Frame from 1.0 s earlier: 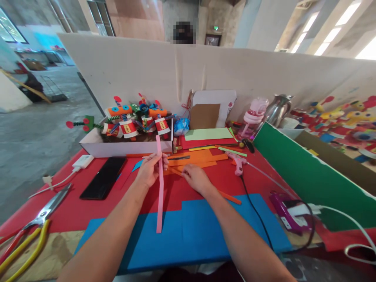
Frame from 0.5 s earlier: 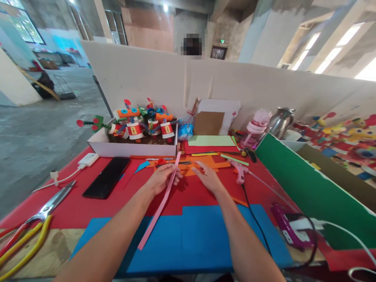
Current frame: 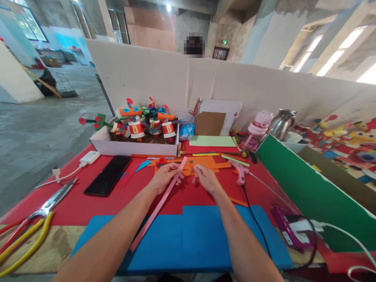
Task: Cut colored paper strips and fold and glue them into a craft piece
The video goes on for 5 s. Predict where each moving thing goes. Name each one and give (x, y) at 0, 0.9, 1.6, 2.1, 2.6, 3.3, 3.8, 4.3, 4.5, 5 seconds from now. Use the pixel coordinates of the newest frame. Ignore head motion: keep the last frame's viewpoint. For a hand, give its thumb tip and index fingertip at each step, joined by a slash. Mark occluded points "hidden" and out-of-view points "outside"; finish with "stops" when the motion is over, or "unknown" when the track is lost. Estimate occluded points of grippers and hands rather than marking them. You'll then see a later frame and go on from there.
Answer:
pink paper strip: (164, 199) (162, 209) (173, 214) (171, 215) (200, 206) (197, 212) (199, 211) (200, 211) (200, 212) (201, 214)
orange paper strip: (217, 192) (221, 197) (227, 197) (226, 196) (205, 204) (198, 212) (200, 211) hidden hidden hidden
left hand: (183, 169)/(180, 169) (189, 176)/(184, 176) (188, 174)/(183, 175) (188, 173)/(183, 175) (189, 171)/(182, 174) (187, 171)/(179, 174) (185, 167)/(183, 167) (182, 165)/(178, 163) (182, 164)/(179, 167) (183, 166)/(179, 167)
right hand: (194, 167)/(191, 173) (191, 169)/(192, 174) (193, 170)/(194, 172) (193, 166)/(194, 167) (186, 167)/(186, 169) (185, 166)/(184, 170) (185, 173)/(183, 161) (186, 175)/(181, 162) (185, 176)/(179, 166) (183, 171)/(178, 167)

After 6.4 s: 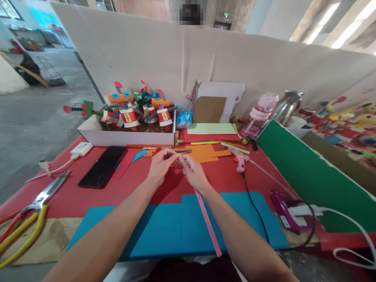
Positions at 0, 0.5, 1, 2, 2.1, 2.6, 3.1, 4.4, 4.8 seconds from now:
pink paper strip: (200, 202) (198, 196) (171, 159) (176, 157) (177, 157) (169, 154) (188, 150) (218, 163) (215, 164)
orange paper strip: hidden hidden hidden (178, 156) (190, 164) (189, 158) (187, 151) (219, 163) (215, 164)
left hand: (180, 154)/(177, 156) (179, 153)/(178, 154) (143, 135)/(139, 136) (155, 140)/(152, 139) (162, 144)/(159, 143) (147, 130)/(142, 131) (172, 116)/(168, 115) (215, 184)/(221, 185) (206, 185)/(211, 183)
right hand: (180, 158)/(176, 163) (180, 161)/(176, 163) (183, 171)/(181, 177) (173, 163)/(175, 146) (176, 161)/(174, 150) (181, 163)/(178, 171) (191, 154)/(183, 143) (216, 147)/(217, 141) (216, 150)/(217, 142)

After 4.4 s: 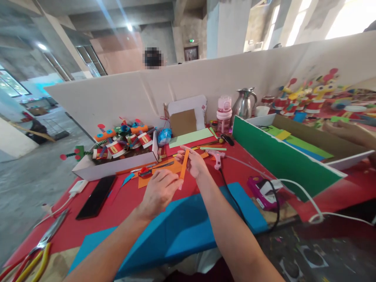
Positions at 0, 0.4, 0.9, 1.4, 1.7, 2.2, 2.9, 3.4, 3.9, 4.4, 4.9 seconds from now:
pink paper strip: (184, 165) (185, 166) (183, 171) (180, 181) (179, 184) (177, 186) (135, 162) (151, 160) (157, 162) (160, 161) (163, 137)
orange paper strip: (184, 164) (184, 166) (184, 172) (177, 179) (171, 180) (164, 182) (113, 157) (128, 156) (139, 163) (150, 167) (158, 189)
left hand: (178, 183)/(185, 183) (176, 186)/(182, 184) (177, 186)/(182, 185) (181, 181)/(185, 186) (177, 184)/(179, 188) (176, 184)/(181, 187) (144, 160)/(147, 167) (154, 160)/(155, 167) (162, 163)/(162, 169) (161, 163)/(160, 168) (163, 164)/(158, 177)
right hand: (184, 152)/(183, 147) (186, 155)/(185, 147) (185, 158)/(182, 148) (179, 160)/(174, 146) (176, 161)/(172, 145) (179, 158)/(178, 144) (160, 162)/(162, 164) (161, 163)/(164, 166) (172, 160)/(170, 163) (175, 158)/(173, 159) (184, 149)/(188, 150)

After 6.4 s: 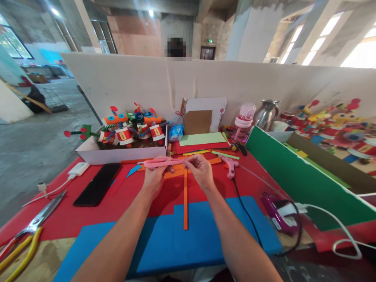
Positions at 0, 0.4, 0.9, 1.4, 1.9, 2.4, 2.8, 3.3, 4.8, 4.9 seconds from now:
left hand: (171, 160)/(171, 160) (177, 164)/(176, 163) (178, 163)/(175, 164) (176, 161)/(171, 164) (176, 162)/(175, 162) (178, 163)/(176, 164) (178, 163)/(177, 164) (179, 163)/(176, 164) (178, 162)/(179, 164) (176, 160)/(179, 161)
right hand: (184, 161)/(188, 162) (180, 164)/(184, 165) (177, 165)/(178, 165) (182, 161)/(182, 162) (180, 162)/(180, 163) (180, 163)/(180, 164) (180, 163)/(179, 164) (180, 163)/(179, 164) (182, 163)/(182, 165) (181, 163)/(182, 165)

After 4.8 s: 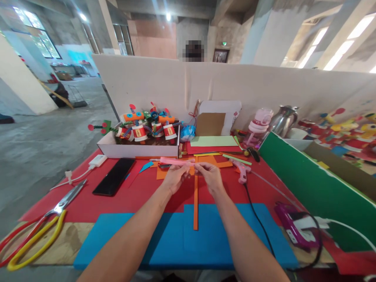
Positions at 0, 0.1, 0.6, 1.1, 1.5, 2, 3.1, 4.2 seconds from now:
pink paper strip: (176, 162) (176, 162) (178, 160) (181, 158) (185, 158) (187, 160) (189, 160) (184, 159)
left hand: (191, 162)/(192, 164) (190, 161)/(192, 162) (183, 157)/(185, 156) (178, 153)/(180, 153) (174, 150)/(175, 151) (176, 153)/(176, 154) (175, 153)/(175, 156) (176, 153)/(178, 153)
right hand: (195, 164)/(195, 165) (195, 164)/(194, 166) (195, 163)/(195, 164) (197, 164)/(198, 165) (199, 163)/(199, 164) (200, 165)/(201, 166) (203, 164)/(205, 165) (198, 163)/(199, 164)

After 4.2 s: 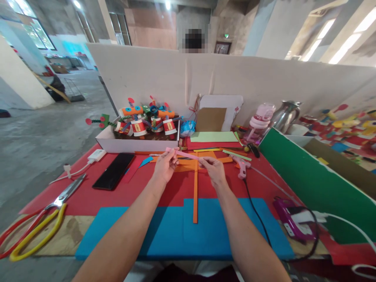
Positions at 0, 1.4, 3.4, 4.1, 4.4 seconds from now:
pink paper strip: (184, 154) (192, 160) (198, 159) (193, 160) (193, 161)
large scissors with yellow and red handles: (57, 204) (57, 204) (109, 214) (182, 201) (181, 201)
left hand: (177, 148)/(178, 148) (183, 153)/(184, 153) (126, 220)/(132, 188) (186, 208)/(191, 187) (185, 207)/(192, 188)
right hand: (199, 158)/(199, 159) (213, 152)/(206, 149) (200, 155)/(190, 164) (196, 159)/(194, 168) (194, 159)/(194, 168)

